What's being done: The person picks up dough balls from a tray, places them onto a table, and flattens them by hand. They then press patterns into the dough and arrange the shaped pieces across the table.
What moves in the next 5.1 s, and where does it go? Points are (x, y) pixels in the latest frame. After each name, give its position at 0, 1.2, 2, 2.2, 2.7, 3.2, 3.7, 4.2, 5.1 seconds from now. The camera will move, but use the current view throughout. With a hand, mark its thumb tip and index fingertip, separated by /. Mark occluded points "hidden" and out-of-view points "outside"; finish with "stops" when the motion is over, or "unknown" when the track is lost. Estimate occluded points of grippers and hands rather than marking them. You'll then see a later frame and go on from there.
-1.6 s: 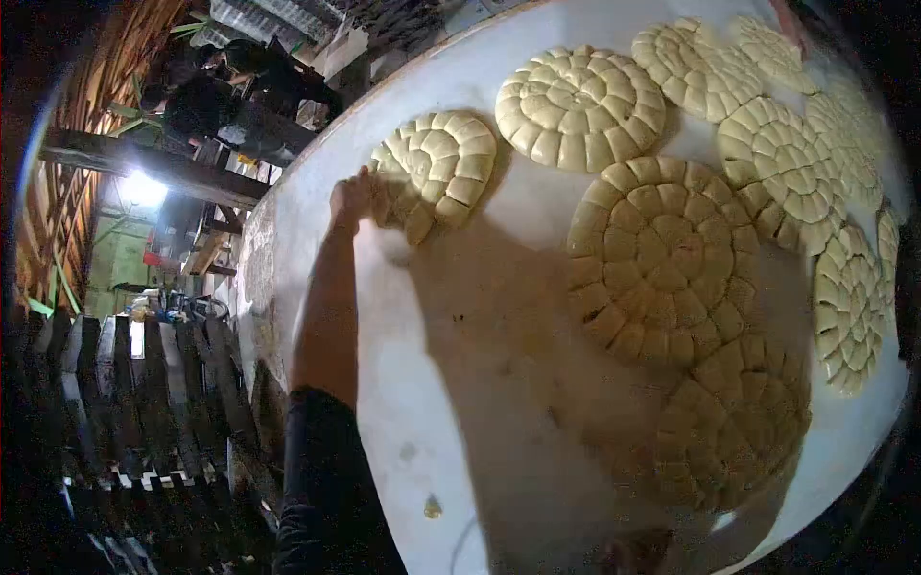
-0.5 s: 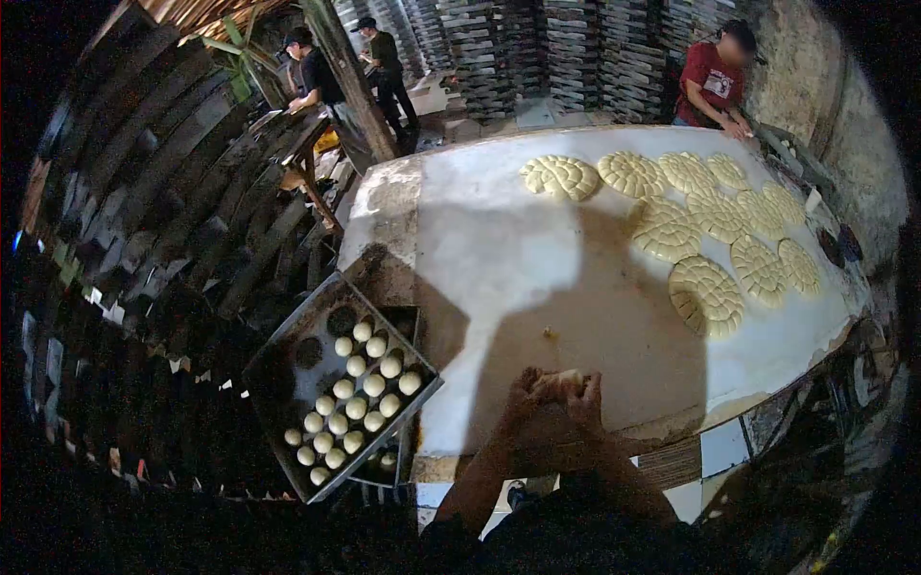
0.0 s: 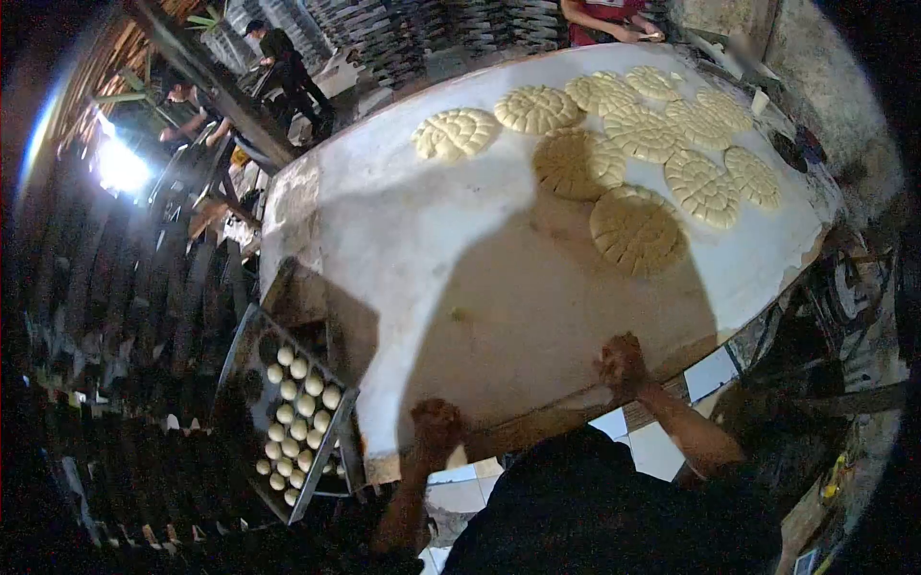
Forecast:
dough ball: (436, 420) (425, 346) (262, 418) (270, 400) stops
dough ball: (616, 358) (562, 282) (257, 400) (262, 416) hidden hidden hidden (262, 420) (262, 420)
dough ball: hidden hidden hidden hidden hidden hidden (412, 181) (452, 352) (445, 355)
dough ball: hidden hidden hidden hidden hidden hidden hidden (485, 354) (584, 309)
left hand: (452, 413)/(452, 405) (432, 336)/(431, 333) (257, 421)/(246, 409) (255, 418)/(251, 409) (417, 199)/(419, 190) (418, 141)/(415, 150) (417, 173)/(404, 183) (451, 349)/(452, 339) (476, 346)/(454, 338)
right hand: (595, 354)/(609, 346) (546, 276)/(553, 272) (247, 413)/(237, 400) (264, 395)/(259, 384) (541, 315)/(545, 311) (560, 291)/(564, 292) (553, 294)/(557, 294) (489, 349)/(495, 338) (567, 317)/(572, 303)

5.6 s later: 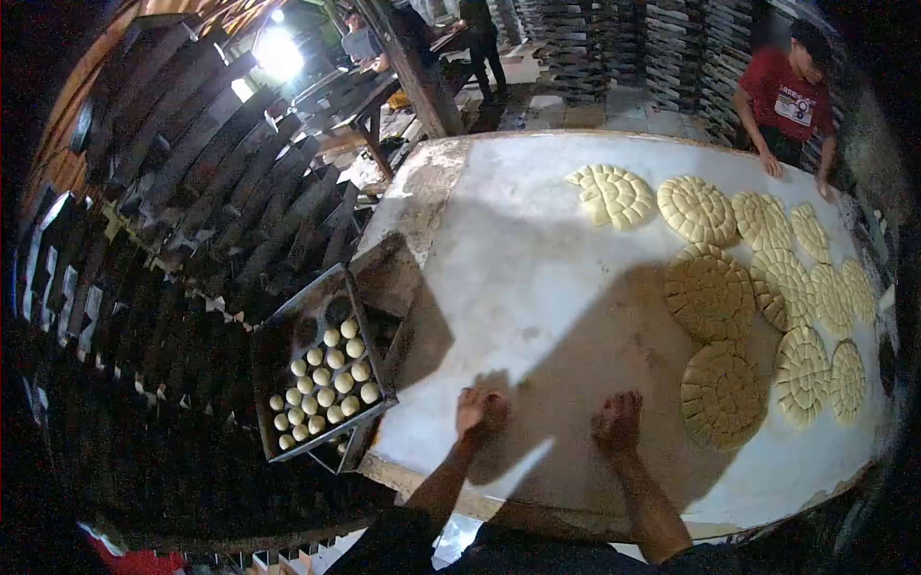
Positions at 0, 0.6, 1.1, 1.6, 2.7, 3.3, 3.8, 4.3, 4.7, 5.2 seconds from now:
partly used scored dough sheet: (613, 196) (613, 196) (613, 196) (613, 196) (613, 196) (612, 193) (609, 250) (597, 328) stops
dough ball: (486, 410) (467, 429) (266, 382) hidden hidden hidden hidden hidden hidden hidden
dough ball: (614, 423) (596, 435) (315, 369) (359, 342) hidden hidden hidden hidden hidden hidden
left hand: (500, 408)/(496, 399) (484, 437)/(485, 420) (270, 395)/(273, 384) (269, 360)/(258, 332) (574, 197)/(560, 185) (594, 167)/(597, 166) (570, 175)/(569, 169) (562, 428)/(561, 417) (590, 403)/(595, 399) (566, 437)/(560, 429)
right hand: (598, 416)/(607, 408) (587, 421)/(594, 420) (312, 373)/(317, 355) (352, 338)/(354, 326) (631, 176)/(642, 165) (629, 181)/(627, 173) (652, 200)/(653, 192) (621, 417)/(623, 412) (611, 391)/(609, 393) (579, 429)/(577, 431)

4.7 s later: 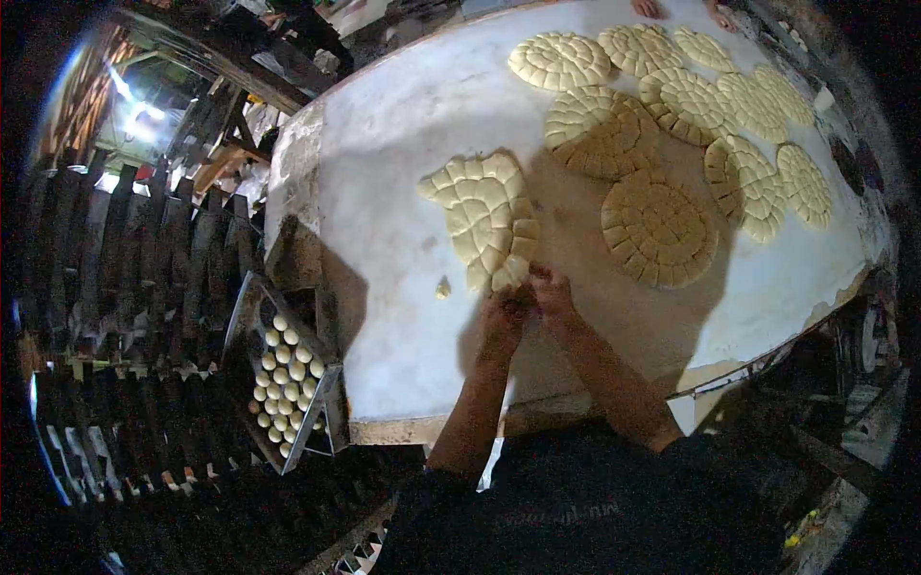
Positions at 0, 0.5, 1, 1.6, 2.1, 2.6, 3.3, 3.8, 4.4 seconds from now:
dough ball: hidden (494, 331) (438, 378) (479, 371) (460, 369) (438, 358) (391, 362) (464, 363) (473, 353)
dough ball: hidden (518, 322) (514, 380) (548, 361) (571, 335) (528, 303) (395, 361) (545, 328) (546, 349)
left hand: (510, 286)/(517, 280) (497, 329)/(493, 323) (433, 381)/(435, 378) (493, 373)/(486, 361) (477, 356)/(470, 343) (443, 352)/(443, 345) (385, 361)/(395, 354) (469, 367)/(472, 365) (486, 341)/(479, 337)
right hand: (526, 265)/(527, 269) (514, 316)/(516, 318) (513, 375)/(523, 365) (526, 362)/(530, 348) (548, 332)/(551, 316) (511, 297)/(516, 293) (382, 359)/(390, 356) (523, 310)/(535, 307) (526, 352)/(528, 337)

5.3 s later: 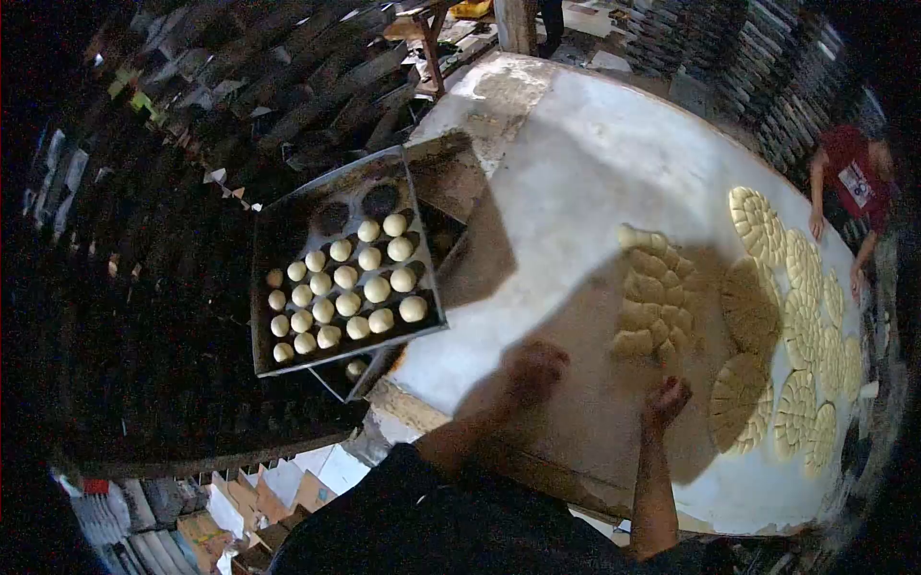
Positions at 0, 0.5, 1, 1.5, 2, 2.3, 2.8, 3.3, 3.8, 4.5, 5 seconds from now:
dough ball: (537, 368) (384, 184) (393, 179) stops
dough ball: (665, 395) (602, 337) (369, 207) hidden hidden hidden hidden hidden hidden hidden hidden
dough ball: hidden hidden hidden hidden hidden (638, 333) (549, 425) (531, 414) (580, 371) (497, 386) (499, 397)
dough ball: hidden hidden hidden hidden hidden hidden hidden (613, 453) (640, 428) (656, 441) (667, 437)
left hand: (552, 373)/(558, 361) (377, 190)/(380, 166) (344, 203)/(341, 197) (579, 323)/(589, 319) (630, 341)/(602, 324) (655, 328)/(658, 320) (559, 441)/(556, 418) (540, 423)/(537, 407) (608, 379)/(600, 363) (516, 394)/(520, 383) (509, 406)/(515, 387)
right hand: (663, 376)/(669, 379) (596, 338)/(602, 334) (374, 210)/(374, 195) (621, 334)/(605, 317) outside outside (612, 533)/(615, 520) (631, 463)/(634, 462) (638, 423)/(652, 413) (656, 428)/(664, 419) (651, 420)/(655, 419)

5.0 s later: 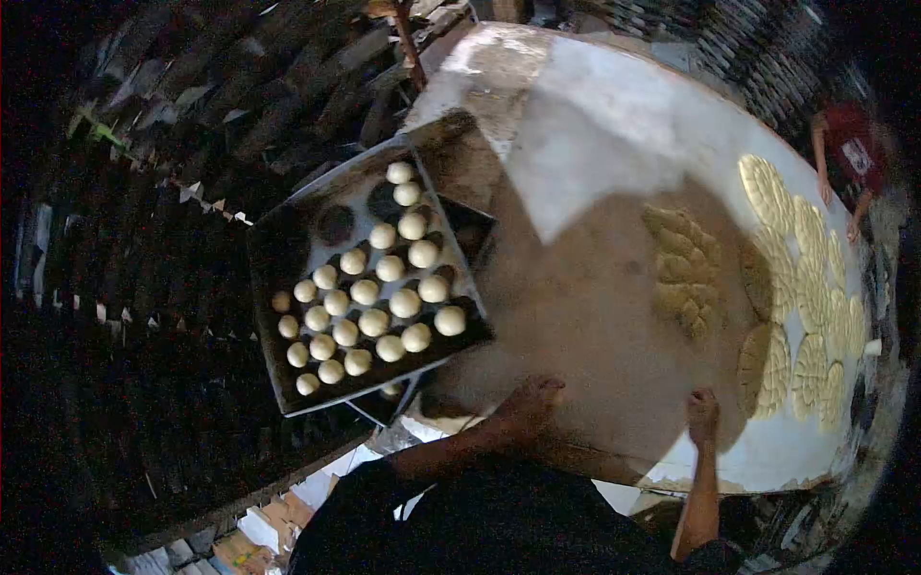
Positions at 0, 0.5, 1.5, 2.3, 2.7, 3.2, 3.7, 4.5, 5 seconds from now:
dough ball: (545, 395) (369, 187) hidden (368, 189) stops
dough ball: (701, 410) (405, 215) hidden (381, 206) stops
dough ball: hidden hidden (635, 249) (523, 354) (553, 365) (592, 378) (594, 392) (559, 318) (554, 393)
dough ball: hidden hidden hidden hidden (630, 446) (701, 438) (667, 425) (719, 365) (650, 409)
left hand: (559, 404)/(562, 384) (371, 189)/(363, 167) (672, 262)/(655, 251) (540, 374)/(527, 352) (640, 402)/(641, 375) (638, 379)/(632, 356) (629, 389)/(629, 382) (589, 318)/(590, 312) (577, 405)/(580, 395)
right hand: (688, 397)/(690, 395) (364, 214)/(366, 186) (714, 415)/(715, 418) (680, 442)/(680, 444) (631, 445)/(631, 434) (690, 439)/(695, 432) (655, 427)/(663, 415) (718, 345)/(721, 348) (667, 395)/(652, 390)

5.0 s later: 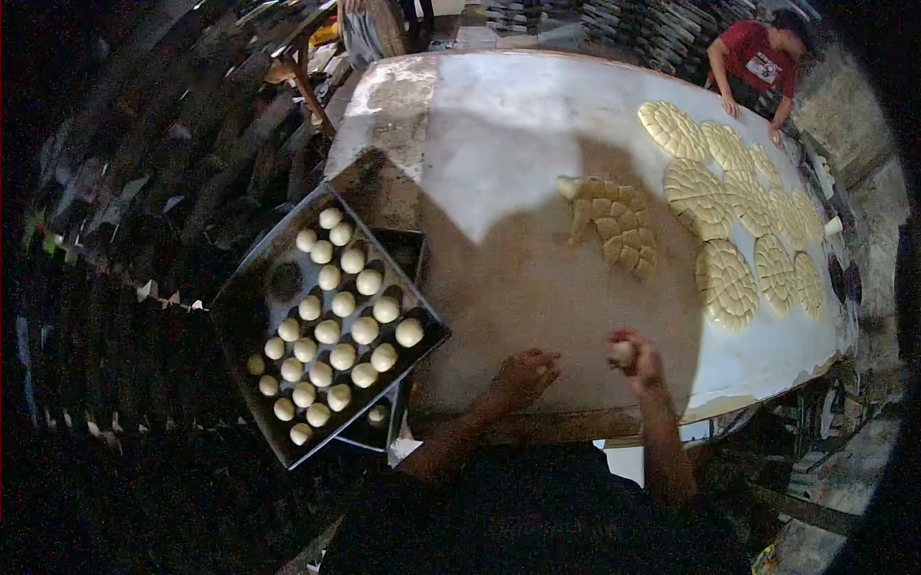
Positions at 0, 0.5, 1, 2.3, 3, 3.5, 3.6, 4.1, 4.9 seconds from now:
partly used scored dough sheet: (613, 220) (613, 220) (613, 220) (613, 220) (613, 220) (613, 220) (615, 222) (634, 231) (634, 234)
dough ball: (530, 372) (552, 358) (539, 323) (498, 375) (283, 262) (291, 264) stops
dough ball: (622, 352) (595, 358) (675, 359) (693, 343) (345, 272) hidden hidden hidden hidden
dough piece: hidden hidden hidden hidden hidden hidden hidden (583, 270) (527, 372)
left hand: (551, 372)/(552, 363) (576, 359)/(577, 349) (600, 310)/(574, 282) (471, 380)/(468, 357) (265, 253)/(245, 235) (590, 246)/(575, 238) (611, 226)/(592, 224) (595, 262)/(575, 264) (535, 377)/(520, 356)
right hand: (632, 334)/(618, 335) (586, 341)/(597, 352) (665, 350)/(668, 349) (679, 333)/(679, 335) (348, 280)/(346, 266) (673, 341)/(678, 343) (688, 352)/(692, 355) (698, 334)/(702, 335) (635, 370)/(645, 357)

